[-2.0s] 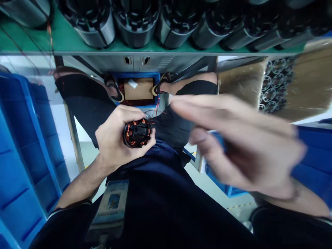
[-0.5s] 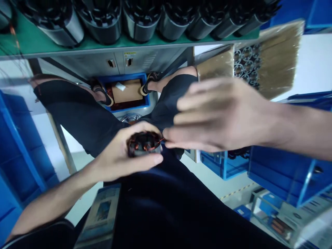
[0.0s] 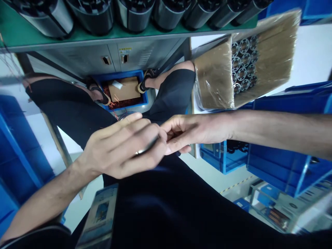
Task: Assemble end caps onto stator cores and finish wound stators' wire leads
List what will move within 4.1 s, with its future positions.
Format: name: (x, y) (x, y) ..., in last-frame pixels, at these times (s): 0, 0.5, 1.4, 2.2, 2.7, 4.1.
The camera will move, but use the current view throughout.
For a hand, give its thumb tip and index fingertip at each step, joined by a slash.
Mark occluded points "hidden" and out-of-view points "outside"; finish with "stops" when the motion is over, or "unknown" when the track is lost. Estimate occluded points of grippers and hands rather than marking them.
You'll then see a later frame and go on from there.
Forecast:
copper-wound stator: (145, 144) (140, 129) (146, 137) hidden hidden hidden
left hand: (157, 143)/(160, 141) (144, 124)/(150, 123) (150, 140)/(157, 149) unknown
right hand: (157, 158)/(168, 150) (167, 139)/(168, 137) (154, 153)/(166, 147) unknown

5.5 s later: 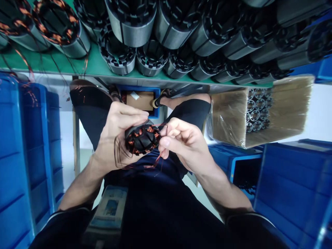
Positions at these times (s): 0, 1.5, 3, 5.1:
copper-wound stator: (143, 140) (166, 155) (154, 150) (169, 159)
right hand: (156, 141)/(162, 137) (179, 148)/(180, 142) unknown

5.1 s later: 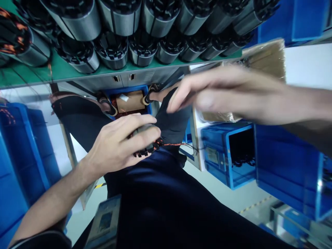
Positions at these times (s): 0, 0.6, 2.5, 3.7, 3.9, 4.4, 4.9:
copper-wound stator: (145, 142) (144, 135) (100, 126) (100, 112) (96, 109) (103, 115) (112, 116)
wire cutters with light blue handles: hidden hidden hidden (168, 100) (145, 126) (145, 130) (135, 121)
left hand: (150, 143)/(157, 136) (157, 140)/(153, 136) (118, 128)/(102, 110) (97, 115)/(89, 115) (99, 116)/(88, 117) (113, 127)/(101, 121) (114, 117)/(108, 115)
right hand: (175, 109)/(176, 113) (162, 124)/(172, 131) unknown

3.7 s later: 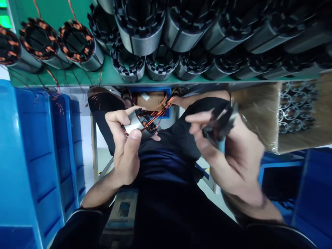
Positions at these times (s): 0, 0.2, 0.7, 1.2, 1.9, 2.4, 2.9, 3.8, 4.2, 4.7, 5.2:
copper-wound stator: (140, 124) (138, 122) (143, 129) (142, 122) (139, 124) (148, 133) (149, 133) (143, 135) (145, 136) (146, 138) (132, 136)
wire cutters with light blue handles: (222, 131) (180, 146) (178, 148) (161, 129) (150, 117) (176, 139) (178, 145) (171, 144) (167, 142) (168, 143) (161, 118)
left hand: (138, 128)/(128, 125) (140, 131)/(128, 128) (152, 144)/(140, 134) (144, 125)/(137, 120) (148, 129)/(136, 119) (148, 141)/(151, 118) (156, 145)/(151, 119) (148, 142)/(139, 128) (140, 135)/(135, 133) (145, 137)/(139, 136) (143, 144)/(123, 128)
right hand: (188, 137)/(176, 121) (181, 147)/(161, 126) (177, 148)/(158, 126) (153, 128)/(149, 125) (141, 124)/(144, 123) (162, 145)/(155, 134) (175, 142)/(157, 129) (162, 142)/(151, 132) (166, 140)/(150, 125) (165, 139)/(150, 132) (158, 124)/(155, 104)

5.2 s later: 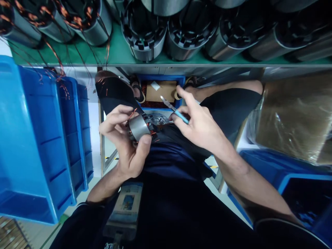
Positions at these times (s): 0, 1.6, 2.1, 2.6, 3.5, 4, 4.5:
copper-wound stator: (18, 25) (18, 25) (5, 26) (35, 147) (146, 142) (141, 136) (137, 130)
copper-wound stator: (141, 128) outside outside outside hidden hidden hidden
wire cutters with light blue handles: (175, 110) hidden (159, 153) (188, 140) (207, 164) (181, 158) (176, 153)
left hand: (153, 139)/(131, 118) outside (26, 34)/(30, 44) (65, 155)/outside (156, 166)/(142, 138) unknown

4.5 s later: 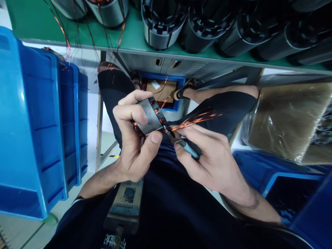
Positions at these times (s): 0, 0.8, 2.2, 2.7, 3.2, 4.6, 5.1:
copper-wound stator: (148, 117) (144, 99) (152, 123) (154, 123) (155, 123) (150, 123) (146, 139)
wire cutters with light blue handles: (183, 144) (159, 98) (192, 142) (187, 134) (187, 133) (192, 123) (168, 151)
left hand: (153, 131)/(148, 118) (151, 97)/(144, 96) (165, 135)/(163, 103) (161, 119)/(163, 106) (165, 121)/(157, 109) (158, 117)/(152, 113) (152, 166)/(126, 121)
right hand: (175, 142)/(162, 137) (154, 95)/(158, 107) (184, 137)/(170, 122) (184, 130)/(168, 109) (177, 127)/(167, 118) (168, 133)/(163, 119) (145, 151)/(150, 156)

